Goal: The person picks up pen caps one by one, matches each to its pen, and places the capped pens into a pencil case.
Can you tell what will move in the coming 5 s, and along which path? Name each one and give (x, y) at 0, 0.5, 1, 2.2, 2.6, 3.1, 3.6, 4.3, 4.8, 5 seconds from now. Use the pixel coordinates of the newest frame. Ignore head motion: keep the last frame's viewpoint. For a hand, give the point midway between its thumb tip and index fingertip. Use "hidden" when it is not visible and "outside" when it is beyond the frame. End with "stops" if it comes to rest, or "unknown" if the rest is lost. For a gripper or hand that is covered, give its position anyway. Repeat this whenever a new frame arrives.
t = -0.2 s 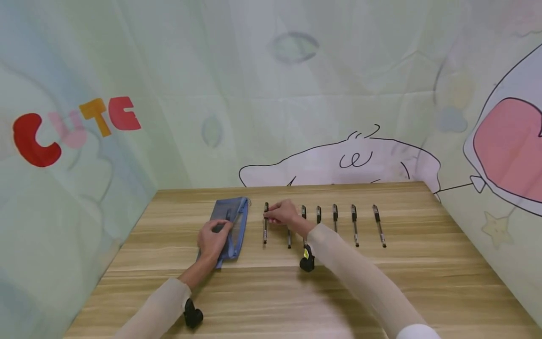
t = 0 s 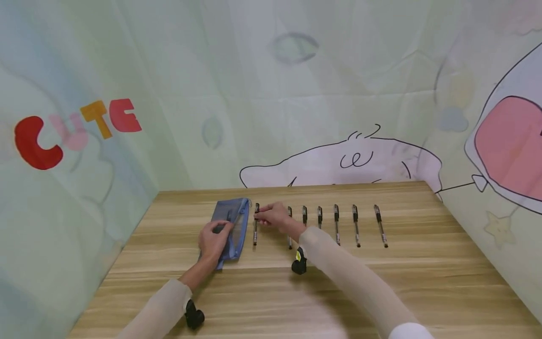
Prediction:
black capped pen: (256, 224) (238, 228) hidden hidden hidden hidden hidden hidden hidden hidden
black capped pen: (290, 229) (290, 229) (290, 229) (290, 229) (289, 227) (287, 227) (260, 223) (236, 228) (236, 227) hidden
right hand: (247, 213) (231, 217) (237, 218) (283, 219) (279, 222) (276, 220) (252, 213) (231, 217) (232, 218) (238, 217)

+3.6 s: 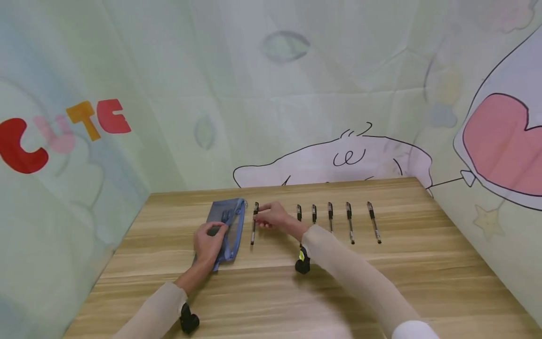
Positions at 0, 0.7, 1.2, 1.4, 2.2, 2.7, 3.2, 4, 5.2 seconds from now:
black capped pen: (254, 223) (232, 230) (232, 229) hidden hidden hidden hidden hidden hidden
black capped pen: (299, 218) (299, 218) (299, 218) (299, 218) (299, 218) (298, 227) (294, 227) (243, 227) (233, 233)
right hand: (246, 214) (224, 218) (226, 219) (232, 218) (286, 205) (288, 217) (281, 220) (234, 217) (261, 214)

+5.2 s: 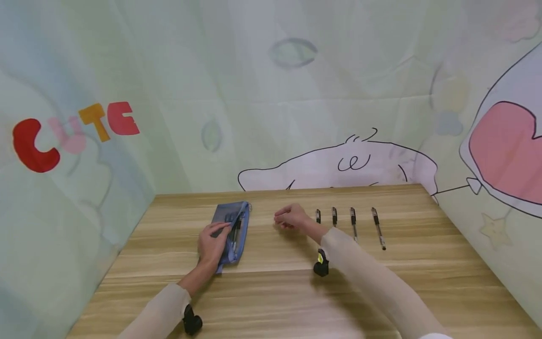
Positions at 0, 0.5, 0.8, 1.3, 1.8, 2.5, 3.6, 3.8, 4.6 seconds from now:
black capped pen: (318, 220) (318, 220) (318, 220) (318, 230) (313, 229) (249, 229) (241, 235) stops
right hand: (265, 217) (297, 212) (304, 212) (309, 222) (299, 217) (241, 220) (239, 226) (250, 223) (312, 212)

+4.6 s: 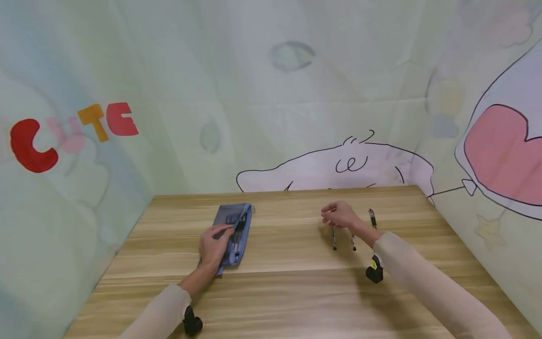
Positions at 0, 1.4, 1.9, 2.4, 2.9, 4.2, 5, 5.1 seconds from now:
black capped pen: (334, 231) (324, 227) (275, 224) (242, 233) (242, 233) hidden hidden hidden
right hand: (310, 212) (311, 219) (264, 215) (235, 224) (238, 226) (250, 227) (316, 213) (323, 212)

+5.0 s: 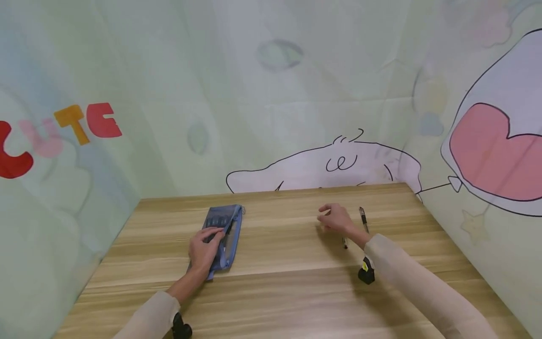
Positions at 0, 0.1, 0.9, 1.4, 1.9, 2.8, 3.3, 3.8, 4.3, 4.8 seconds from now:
black capped pen: (344, 233) (344, 233) (344, 227) (325, 228) (269, 228) (231, 237) (227, 238) hidden hidden hidden
right hand: (307, 213) (314, 212) (329, 215) (310, 217) (259, 216) (225, 227) (222, 232) (249, 223) (300, 215) (336, 202)

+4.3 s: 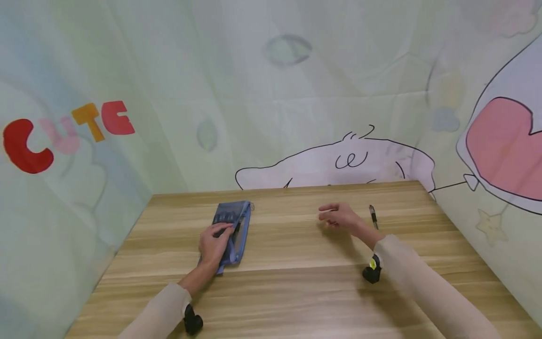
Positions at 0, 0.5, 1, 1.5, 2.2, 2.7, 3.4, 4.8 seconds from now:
black capped pen: (374, 220) (374, 220) (375, 227) (375, 227) (353, 224) (291, 229) (241, 233) hidden
right hand: (309, 212) (345, 200) (363, 209) (361, 216) (339, 214) (279, 219) (236, 221) (245, 231)

